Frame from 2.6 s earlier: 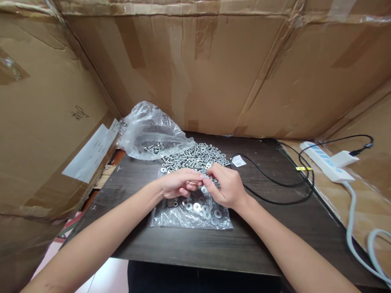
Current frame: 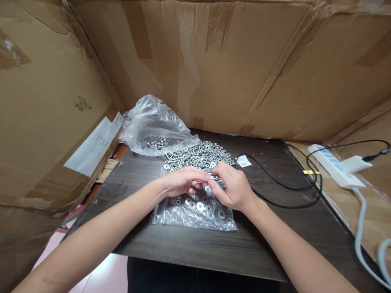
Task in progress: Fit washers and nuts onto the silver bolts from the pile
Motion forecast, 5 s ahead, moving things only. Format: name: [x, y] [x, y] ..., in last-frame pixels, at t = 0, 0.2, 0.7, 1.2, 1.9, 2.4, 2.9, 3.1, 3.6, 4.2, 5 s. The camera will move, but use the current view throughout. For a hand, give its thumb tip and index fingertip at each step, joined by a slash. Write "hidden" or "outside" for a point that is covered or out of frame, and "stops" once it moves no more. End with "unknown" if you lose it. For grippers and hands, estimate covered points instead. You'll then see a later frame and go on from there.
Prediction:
silver bolt with washer and nut: [210, 178] [213, 170] [214, 172] [208, 183] [211, 172] [211, 174] [214, 175] [214, 173] [213, 167] [213, 170] [211, 173]
left hand: [213, 180]/[208, 185] [212, 174]/[213, 173] [210, 172]/[212, 171] [211, 185]/[205, 188] [212, 173]/[209, 176] [212, 174]/[209, 179] [216, 180]/[214, 181] [212, 179]/[213, 176] [209, 170]/[211, 167] [210, 172]/[210, 170] [210, 176]/[211, 173]
right hand: [211, 180]/[211, 181] [213, 167]/[217, 181] [213, 163]/[216, 185] [208, 183]/[211, 186] [214, 176]/[213, 175] [215, 176]/[214, 176] [213, 177]/[216, 183] [217, 171]/[221, 187] [218, 166]/[217, 181] [215, 175]/[217, 169] [213, 173]/[214, 181]

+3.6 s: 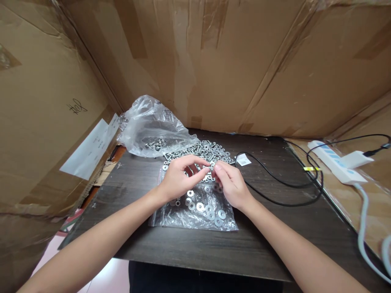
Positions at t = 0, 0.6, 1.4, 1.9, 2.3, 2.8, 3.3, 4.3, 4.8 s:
silver bolt with washer and nut: [211, 167] [212, 170] [210, 173] [211, 174] [210, 179] [211, 180] [209, 185] [215, 184] [210, 178]
left hand: [208, 170]/[209, 167] [209, 172]/[209, 170] [209, 176]/[210, 173] [208, 177]/[210, 174] [208, 180]/[212, 178] [209, 180]/[214, 178] [212, 186]/[203, 190] [209, 185]/[213, 184] [213, 179]/[209, 185]
right hand: [217, 165]/[217, 181] [214, 175]/[216, 169] [212, 173]/[214, 181] [215, 171]/[214, 180] [211, 172]/[214, 189] [211, 168]/[214, 195] [205, 187]/[214, 188] [211, 177]/[212, 192] [209, 179]/[213, 181]

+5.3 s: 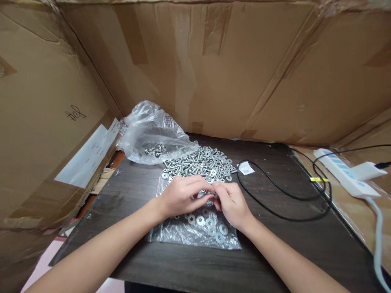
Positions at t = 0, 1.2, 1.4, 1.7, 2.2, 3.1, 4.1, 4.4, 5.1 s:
silver bolt with washer and nut: [213, 192] [206, 184] [206, 181] [207, 180] [207, 183] [208, 182] [206, 164] [208, 164] [208, 168]
left hand: [210, 195]/[213, 193] [204, 186]/[206, 183] [205, 183]/[207, 182] [206, 184]/[207, 181] [206, 185]/[207, 183] [207, 182]/[207, 180] [205, 166]/[207, 164] [207, 166]/[207, 163] [208, 170]/[209, 167]
right hand: [213, 182]/[217, 205] [210, 182]/[206, 187] [211, 180]/[208, 187] [213, 186]/[210, 175] [210, 186]/[207, 181] [210, 187]/[207, 181] [207, 163]/[207, 171] [213, 161]/[211, 171] [211, 163]/[214, 177]

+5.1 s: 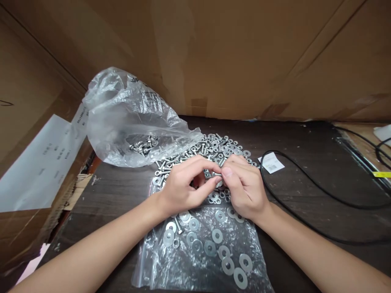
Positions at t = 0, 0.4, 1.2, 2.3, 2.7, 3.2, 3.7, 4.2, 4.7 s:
silver bolt with washer and nut: [219, 175] [222, 175] [225, 176] [224, 178] [220, 169] [217, 167] [222, 179] [214, 170] [223, 181]
left hand: [218, 179]/[220, 174] [220, 176]/[223, 173] [221, 184]/[230, 181] [222, 180]/[226, 176] [220, 174]/[221, 169] [216, 171]/[218, 167] [220, 181]/[225, 180] [216, 173]/[214, 170] [218, 181]/[227, 182]
right hand: [224, 169]/[229, 189] [227, 164]/[228, 184] [228, 164]/[233, 192] [227, 163]/[231, 188] [226, 162]/[226, 183] [221, 167]/[222, 172] [224, 162]/[236, 186] [216, 175]/[219, 175] [224, 164]/[227, 189]

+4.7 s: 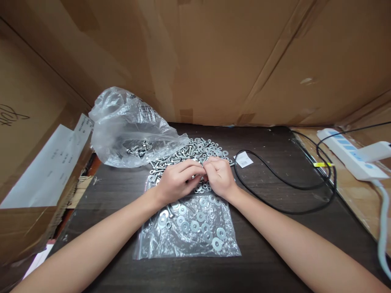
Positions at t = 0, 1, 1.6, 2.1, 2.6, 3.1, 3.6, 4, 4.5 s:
silver bolt with washer and nut: [203, 173] [196, 167] [202, 171] [200, 165] [202, 172] [200, 166] [199, 169] [203, 171] [197, 163]
left hand: [199, 174]/[205, 174] [198, 169]/[201, 167] [200, 173]/[205, 172] [198, 167]/[200, 163] [199, 174]/[204, 173] [198, 169]/[200, 166] [199, 173]/[200, 169] [200, 173]/[205, 174] [197, 166]/[198, 163]
right hand: [205, 161]/[208, 180] [198, 164]/[204, 173] [202, 156]/[212, 176] [199, 168]/[198, 167] [203, 160]/[210, 179] [203, 162]/[201, 169] [201, 164]/[205, 178] [203, 161]/[211, 180] [202, 159]/[205, 174]

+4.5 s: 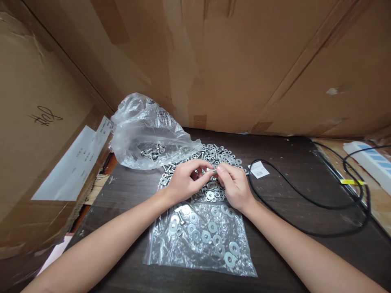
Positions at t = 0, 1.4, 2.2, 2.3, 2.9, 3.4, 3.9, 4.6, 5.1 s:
silver bolt with washer and nut: [212, 170] [213, 173] [218, 178] [218, 178] [213, 174] [217, 177] [214, 177] [217, 180] [215, 174]
left hand: [212, 173]/[213, 170] [212, 175]/[214, 172] [214, 182]/[218, 184] [214, 181]/[219, 184] [211, 177]/[214, 174] [214, 182]/[219, 182] [211, 180]/[214, 177] [214, 182]/[219, 182] [211, 176]/[214, 173]
right hand: [218, 167]/[220, 182] [217, 169]/[223, 186] [218, 172]/[224, 190] [218, 172]/[223, 190] [214, 174]/[213, 175] [217, 169]/[223, 187] [212, 177]/[212, 176] [219, 172]/[224, 190] [218, 175]/[214, 174]

